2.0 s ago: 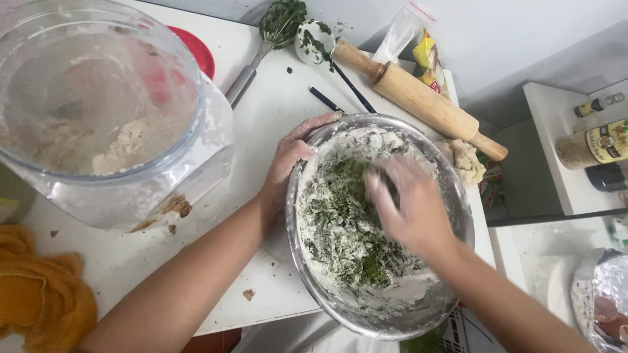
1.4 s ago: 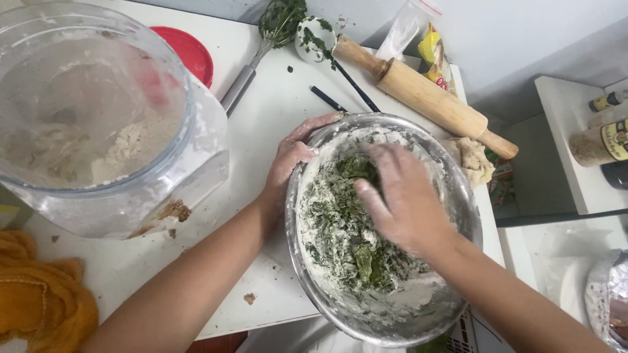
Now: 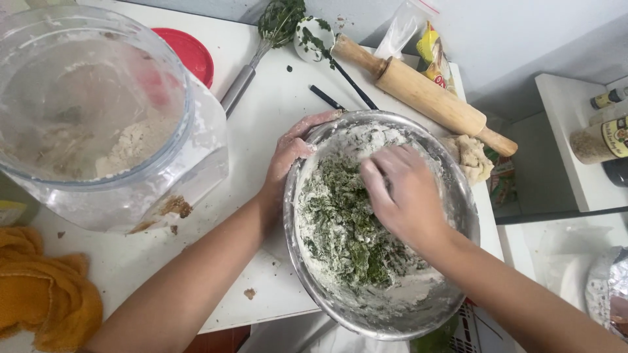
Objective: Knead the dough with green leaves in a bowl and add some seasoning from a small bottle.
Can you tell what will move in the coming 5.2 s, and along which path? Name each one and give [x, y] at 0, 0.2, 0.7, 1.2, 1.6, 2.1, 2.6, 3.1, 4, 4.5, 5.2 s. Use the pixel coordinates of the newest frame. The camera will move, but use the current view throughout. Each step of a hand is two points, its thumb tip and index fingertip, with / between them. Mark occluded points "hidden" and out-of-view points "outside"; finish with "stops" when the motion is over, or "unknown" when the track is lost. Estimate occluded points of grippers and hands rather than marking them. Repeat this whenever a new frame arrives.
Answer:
stainless steel mixing bowl: [381, 225] [381, 224] [381, 220] [383, 221] [383, 227] [395, 236] [391, 191] [382, 204] [377, 214] [359, 208] [363, 218]
floury dough with green leaves: [354, 222] [356, 222] [359, 215] [359, 217] [353, 216] [356, 222] [352, 187] [341, 190] [334, 203] [333, 212] [328, 213]
left hand: [307, 150]/[336, 117] [307, 150]/[335, 118] [305, 139]/[332, 114] [309, 148]/[336, 118] [310, 185]/[314, 120] [313, 203]/[309, 156] [306, 194]/[292, 139] [290, 211]/[265, 155] [282, 234]/[242, 181] [277, 240]/[228, 198] [295, 270]/[246, 214]
right hand: [370, 165]/[371, 173] [350, 153]/[353, 156] [368, 133]/[368, 138] [332, 168]/[339, 145] [375, 185]/[389, 150] [370, 255]/[379, 215] [401, 191]/[421, 136] [348, 264]/[371, 205] [350, 239]/[366, 195] [423, 199]/[375, 178] [352, 188]/[343, 145]

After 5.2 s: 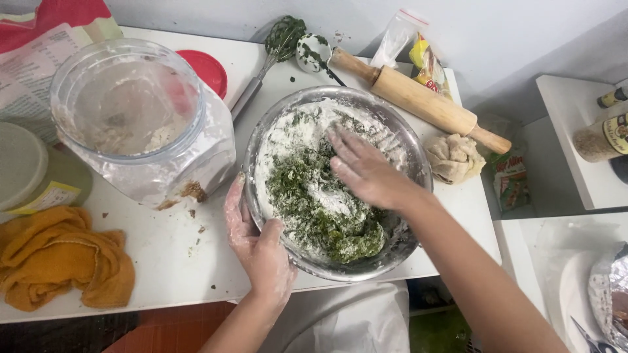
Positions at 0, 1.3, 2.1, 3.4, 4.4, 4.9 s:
stainless steel mixing bowl: [338, 184] [334, 177] [317, 180] stops
floury dough with green leaves: [323, 196] [320, 176] [304, 175] stops
left hand: [281, 222]/[243, 178] [286, 214]/[253, 168] [384, 211]/[411, 182] [418, 144]/[395, 101] unknown
right hand: [331, 163]/[329, 133] [337, 254]/[338, 190] [579, 134]/[441, 103] [410, 83]/[349, 92] outside [599, 43]/[604, 54]

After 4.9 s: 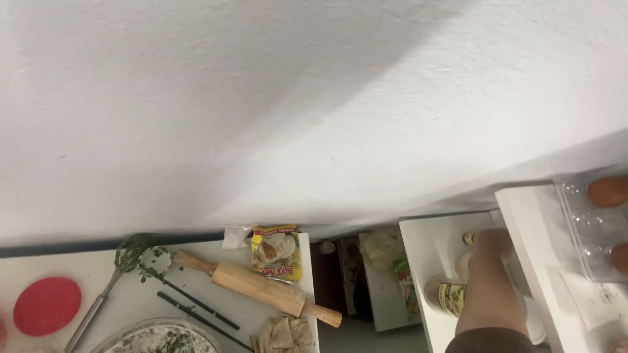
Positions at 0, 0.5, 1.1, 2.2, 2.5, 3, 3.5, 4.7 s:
small seasoning bottle with dark label: [473, 238] [407, 277] outside outside outside outside outside outside
right hand: [449, 197]/[456, 204] [467, 211]/[480, 216] outside outside outside outside outside outside

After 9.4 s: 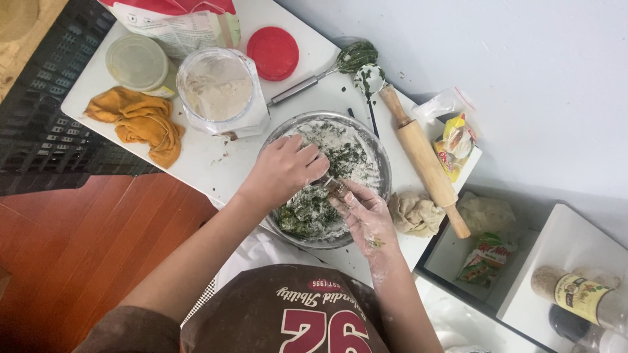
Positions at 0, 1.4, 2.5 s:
small seasoning bottle with dark label: [330, 182] [314, 184] [327, 189]
left hand: [311, 170]/[319, 164] [295, 191]/[298, 170] [309, 197]/[318, 175]

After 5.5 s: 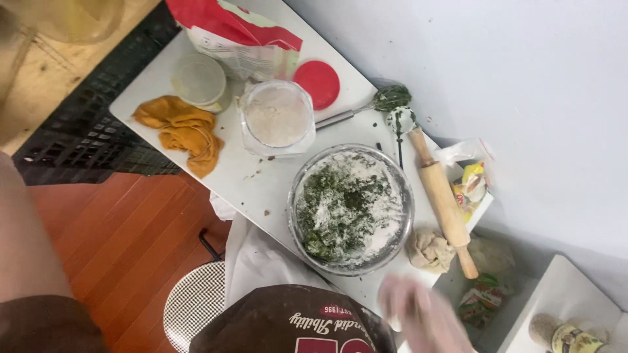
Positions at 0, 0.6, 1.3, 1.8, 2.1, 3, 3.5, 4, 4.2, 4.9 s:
stainless steel mixing bowl: [350, 209] [350, 209] [353, 184] [350, 183] [348, 181] [348, 178] [348, 185] [346, 181] [344, 180] [344, 176]
floury dough with green leaves: [341, 208] [341, 208] [343, 179] [341, 176] [341, 177] [334, 179] [337, 184] [338, 182] [340, 183] [338, 177]

